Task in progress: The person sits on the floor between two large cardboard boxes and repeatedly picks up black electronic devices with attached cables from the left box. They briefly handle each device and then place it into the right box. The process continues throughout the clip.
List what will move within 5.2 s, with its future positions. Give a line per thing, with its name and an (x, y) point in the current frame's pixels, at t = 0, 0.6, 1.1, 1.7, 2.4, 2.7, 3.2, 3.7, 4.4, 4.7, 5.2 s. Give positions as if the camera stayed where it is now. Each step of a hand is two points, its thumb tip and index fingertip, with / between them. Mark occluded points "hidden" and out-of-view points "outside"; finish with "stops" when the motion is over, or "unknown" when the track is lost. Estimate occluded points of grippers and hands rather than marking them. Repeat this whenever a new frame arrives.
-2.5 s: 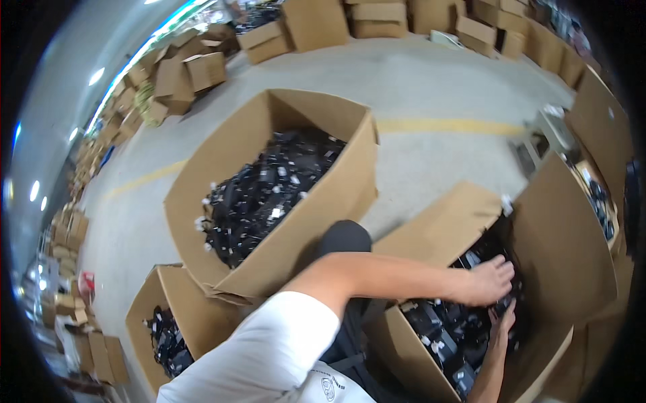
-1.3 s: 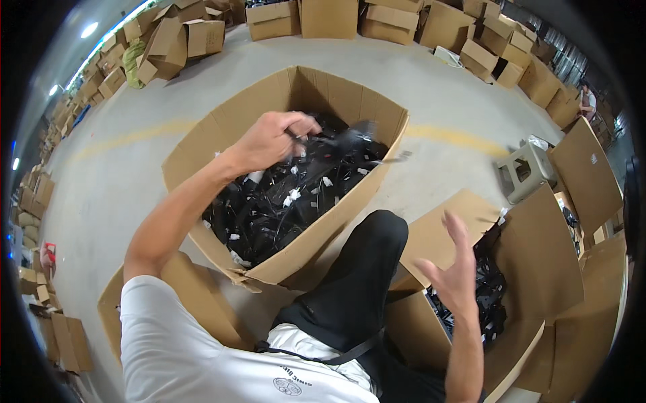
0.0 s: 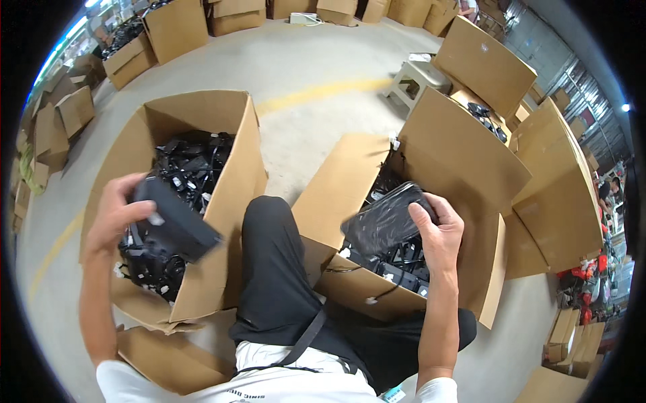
black display unit with cables: (389, 220) (407, 217) (390, 261) (445, 224) (435, 227) hidden hidden hidden hidden hidden hidden
black display unit with cables: (177, 219) (474, 257) (457, 274) (467, 222) (457, 222) (436, 218) hidden hidden hidden hidden hidden
black display unit with cables: hidden hidden hidden hidden hidden hidden hidden (160, 182) (319, 204) (362, 245) (357, 238)
left hand: (154, 213)/(162, 194) (382, 226)/(367, 186) (380, 275)/(369, 244) (382, 188)/(386, 190) (417, 224)/(425, 212) (424, 245)/(427, 231) (156, 197)/(148, 195) (172, 192)/(157, 177) (232, 156)/(238, 156) (216, 146)/(218, 141) (253, 172)/(262, 159)
right hand: (408, 208)/(414, 196) (428, 257)/(429, 242) (394, 298)/(400, 275) (457, 230)/(451, 232) (442, 231)/(439, 237) (443, 228)/(436, 232) (458, 227)/(468, 230) (451, 242)/(454, 239) (327, 208)/(319, 199) (366, 255)/(370, 241) (373, 230)/(357, 227)

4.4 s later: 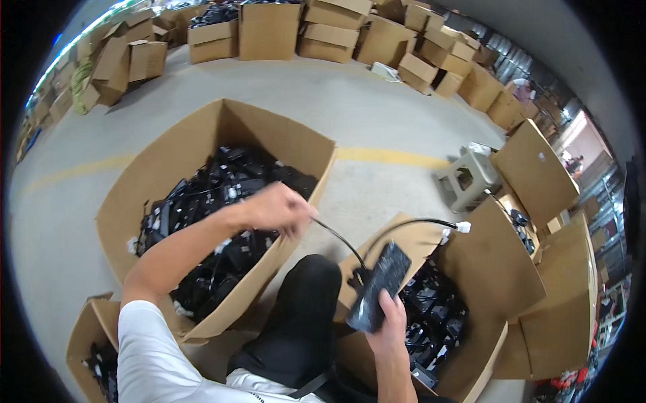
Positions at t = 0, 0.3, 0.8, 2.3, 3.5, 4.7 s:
black display unit with cables: (378, 287) (394, 328) (392, 321) (404, 367) hidden hidden
black display unit with cables: hidden hidden (412, 258) (411, 383) (452, 336) hidden
left hand: (314, 211)/(315, 208) (281, 176)/(285, 171) (348, 250)/(363, 243) (395, 377)/(386, 350) (326, 153)/(318, 150) (286, 198)/(289, 193)
right hand: (385, 294)/(378, 282) (396, 339)/(401, 326) (409, 319)/(395, 311) (396, 395)/(402, 378) (466, 345)/(454, 344) (307, 244)/(325, 193)

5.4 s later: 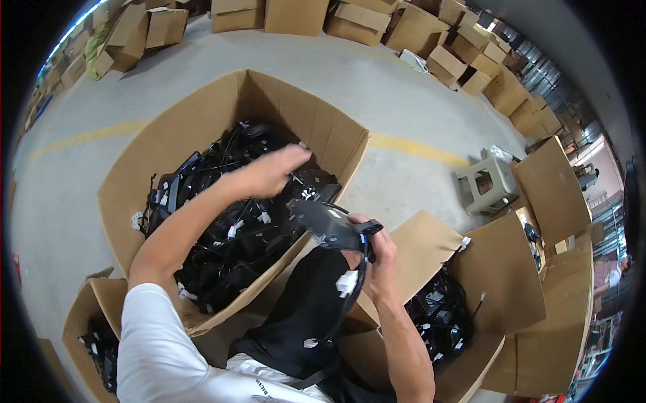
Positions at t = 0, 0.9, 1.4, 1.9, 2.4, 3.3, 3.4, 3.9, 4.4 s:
black display unit with cables: (328, 224) (450, 246) (389, 295) (435, 328) (452, 344) (401, 349) (398, 357) (405, 373) (402, 379)
black display unit with cables: hidden (344, 195) (392, 317) (419, 353) (435, 359) (404, 365) (400, 373) (400, 382) (398, 387)
left hand: (289, 182)/(307, 170) (347, 187)/(342, 191) (389, 327)/(391, 297) (410, 361)/(421, 328) (434, 349)/(421, 331) (419, 368)/(416, 348) (409, 378)/(411, 352) (392, 394)/(409, 367) (386, 396)/(414, 377)
right hand: (343, 245)/(352, 223) (419, 248)/(437, 231) (426, 320)/(440, 305) (418, 386)/(462, 352) (446, 364)/(459, 356) (368, 390)/(389, 388) (386, 398)/(409, 393) (398, 391)/(413, 372) (391, 397)/(411, 379)

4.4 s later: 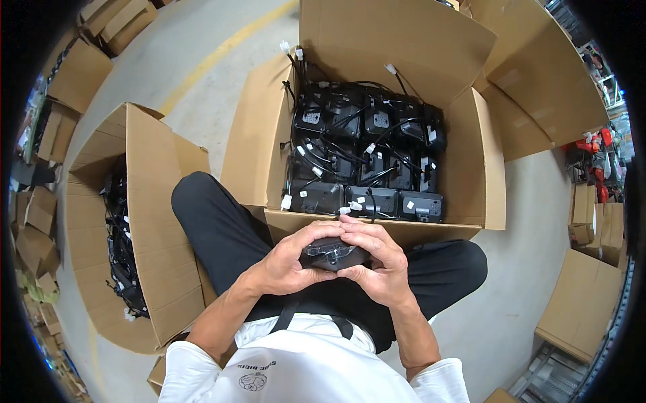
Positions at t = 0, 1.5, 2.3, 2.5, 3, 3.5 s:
black display unit with cables: (331, 245) (311, 247) (336, 184) (401, 100) (419, 155) hidden
black display unit with cables: (335, 258) (322, 284) (309, 182) (391, 143) (430, 165) (438, 156)
left hand: (338, 276)/(345, 231) (333, 263)/(339, 241) (321, 222)/(311, 181) (398, 152)/(385, 142) (438, 182)/(423, 182) (437, 173)/(417, 166)
right hand: (337, 277)/(342, 237) (338, 258)/(348, 240) (345, 286)/(354, 210) (420, 222)/(425, 194) (425, 234)/(434, 215) (408, 219)/(408, 206)

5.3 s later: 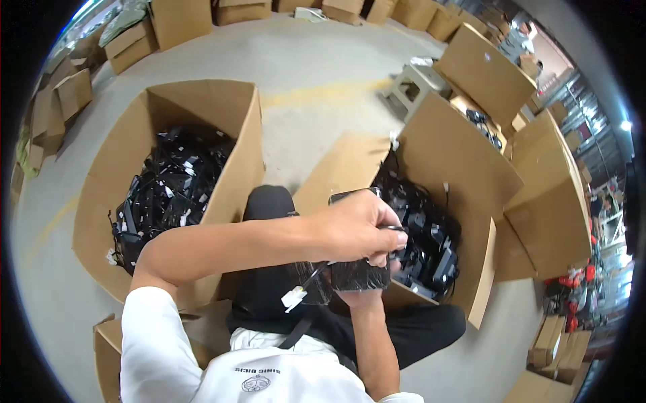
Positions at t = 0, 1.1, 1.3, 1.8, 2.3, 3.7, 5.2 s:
black display unit with cables: (358, 252) (368, 251) (358, 263) (357, 300) (342, 311) (385, 274) (393, 270)
black display unit with cables: (311, 274) (354, 243) (350, 253) (351, 278) (352, 289) (390, 294) (394, 288)
left hand: (403, 241)/(391, 255) (340, 270)/(325, 234) (348, 289)/(337, 242) (336, 266)/(339, 263) (350, 274)/(338, 253) (379, 308)/(376, 280) (390, 292)/(381, 272)
right hand: (394, 251)/(353, 227) (364, 263)/(370, 251) (342, 273)/(359, 257) (427, 281)/(432, 271) (386, 281)/(385, 278) (394, 295)/(407, 272) (423, 287)/(412, 281)

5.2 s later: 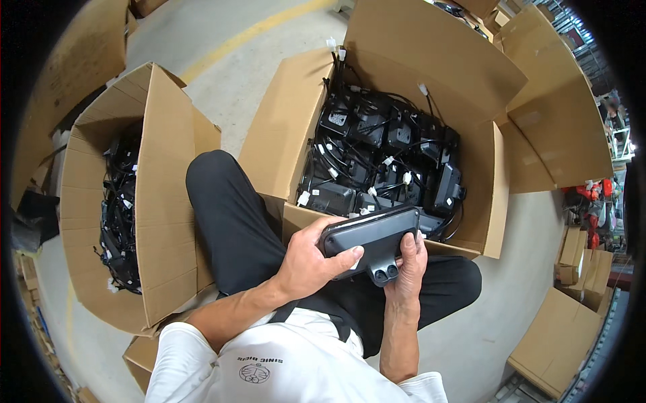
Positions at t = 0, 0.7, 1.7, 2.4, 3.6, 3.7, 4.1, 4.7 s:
black display unit with cables: (365, 217) (372, 197) (365, 197) (325, 83) (365, 147) (387, 144) (436, 152) (357, 143)
black display unit with cables: (371, 241) (371, 225) (364, 228) (470, 113) hidden hidden hidden hidden
black display unit with cables: hidden hidden hidden hidden hidden hidden (119, 147) (100, 115)
left hand: (360, 252)/(349, 223) (332, 213)/(347, 209) (317, 197)/(344, 205) (287, 75)/(303, 75) (339, 119)/(341, 124) (279, 84)/(288, 87) (126, 143)/(111, 142) (87, 129)/(88, 128)
right hand: (411, 233)/(399, 222) (411, 228)/(404, 214) (404, 235)/(401, 218) (512, 119)/(495, 113) (397, 161)/(390, 143) (419, 152)/(408, 135) (453, 165)/(450, 156) (385, 151)/(381, 143)

